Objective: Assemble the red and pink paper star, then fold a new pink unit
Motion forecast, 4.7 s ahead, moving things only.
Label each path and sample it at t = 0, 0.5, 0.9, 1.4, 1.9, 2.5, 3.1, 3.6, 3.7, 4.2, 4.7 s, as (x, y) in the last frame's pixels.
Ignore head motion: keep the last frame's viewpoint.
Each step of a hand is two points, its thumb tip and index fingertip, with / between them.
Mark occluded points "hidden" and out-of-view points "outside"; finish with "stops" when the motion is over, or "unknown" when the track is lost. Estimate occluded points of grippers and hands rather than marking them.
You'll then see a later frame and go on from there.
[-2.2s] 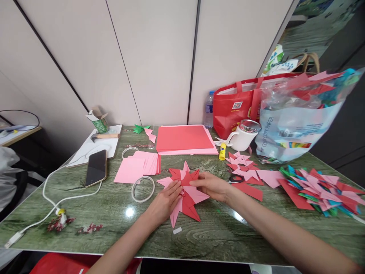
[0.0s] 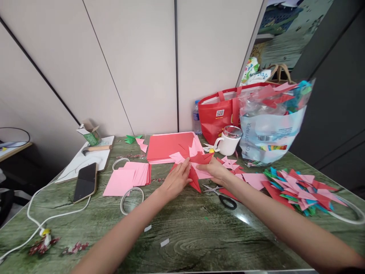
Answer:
red and pink paper star: (190, 163) (192, 168) (177, 185) (179, 195) stops
left hand: (191, 179)/(194, 165) (176, 168)/(179, 162) (147, 173)/(159, 177) (158, 198)/(158, 184) (176, 203)/(173, 181) (178, 199)/(179, 181) (177, 193)/(178, 179) (182, 204)/(178, 177) (182, 205)/(175, 175) (183, 205)/(174, 174) (183, 205)/(178, 177)
right hand: (195, 168)/(194, 158) (197, 170)/(196, 162) (187, 193)/(174, 182) (191, 212)/(170, 199) (183, 206)/(179, 183) (181, 204)/(179, 184) stops

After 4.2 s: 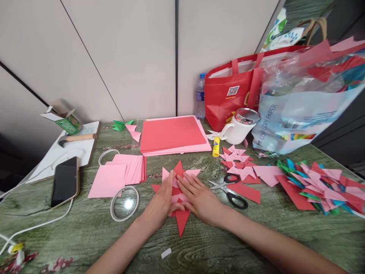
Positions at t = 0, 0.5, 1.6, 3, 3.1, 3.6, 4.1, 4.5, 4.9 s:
left hand: (185, 206)/(174, 172) (185, 207)/(178, 175) (180, 196)/(177, 174) (182, 195)/(185, 182) (182, 196)/(187, 182) (183, 197)/(187, 184) (184, 198)/(187, 185) (182, 198)/(182, 182) (183, 199)/(178, 178)
right hand: (183, 202)/(176, 182) (183, 202)/(176, 183) (182, 203)/(177, 182) (202, 216)/(191, 200) (201, 216)/(190, 203) (208, 208)/(197, 198) (214, 181)/(199, 173) (184, 184)/(175, 173) (184, 185)/(175, 174)

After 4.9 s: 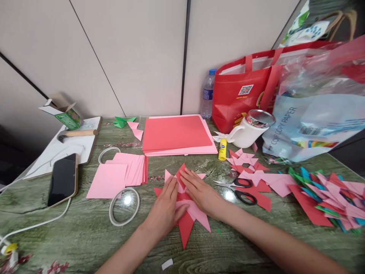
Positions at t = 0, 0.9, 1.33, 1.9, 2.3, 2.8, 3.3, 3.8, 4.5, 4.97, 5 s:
left hand: (187, 205)/(182, 182) (186, 204)/(180, 180) (186, 205)/(182, 183) (182, 220)/(180, 202) (185, 220)/(179, 201) (182, 209)/(190, 197) (184, 208)/(186, 192) (183, 207)/(189, 196) stops
right hand: (188, 190)/(178, 178) (186, 193)/(179, 185) (191, 202)/(183, 194) (191, 200)/(189, 200) (192, 197)/(186, 196) (192, 197)/(183, 183) (193, 197)/(188, 193) (193, 195)/(187, 170) (205, 171)/(203, 165) (215, 170)/(210, 161) (215, 170)/(209, 161)

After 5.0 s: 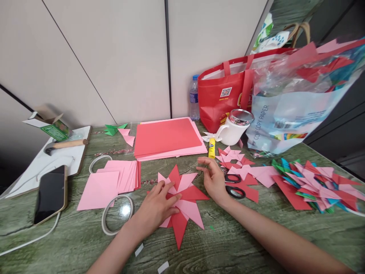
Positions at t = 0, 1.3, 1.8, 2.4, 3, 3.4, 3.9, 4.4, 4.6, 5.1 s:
left hand: (176, 210)/(180, 197) (178, 211)/(180, 198) (178, 210)/(180, 197) (175, 208)/(175, 188) (165, 210)/(168, 197) (166, 212)/(169, 200) (166, 212)/(168, 203) (164, 229)/(163, 215) (164, 228)/(163, 215) (165, 212)/(165, 209)
right hand: (205, 169)/(198, 161) (176, 176)/(168, 177) (175, 177)/(169, 177) (180, 193)/(175, 193) (179, 198)/(176, 197) (178, 201)/(177, 198) (178, 211)/(177, 199) stops

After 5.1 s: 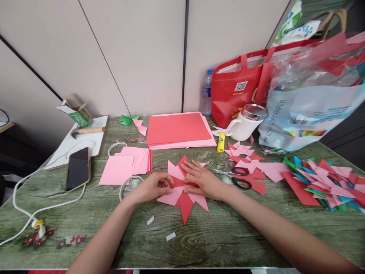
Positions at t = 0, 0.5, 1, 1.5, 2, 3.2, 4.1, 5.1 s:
left hand: (174, 190)/(174, 188) (171, 191)/(172, 182) (181, 188)/(179, 184) (183, 183)/(184, 182) (183, 181)/(184, 180) (181, 182)/(186, 180) (185, 174)/(184, 180) (185, 171)/(184, 176)
right hand: (185, 193)/(184, 184) (185, 193)/(184, 183) (185, 191)/(183, 177) (186, 188)/(186, 179) (198, 173)/(191, 175) (195, 182)/(191, 183) (192, 183)/(192, 184) (197, 185)/(193, 183)

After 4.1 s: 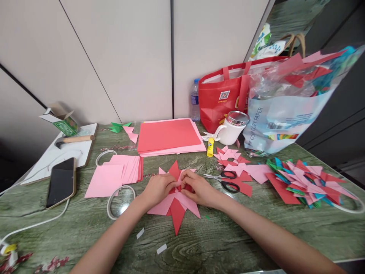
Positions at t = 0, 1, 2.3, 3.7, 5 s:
left hand: (176, 182)/(175, 189) (177, 179)/(176, 184) (174, 191)/(179, 189) (176, 185)/(179, 189) (176, 183)/(177, 186)
right hand: (183, 191)/(184, 192) (188, 193)/(185, 191) (189, 193)/(182, 187) (190, 196)/(184, 192) (188, 196)/(180, 194)

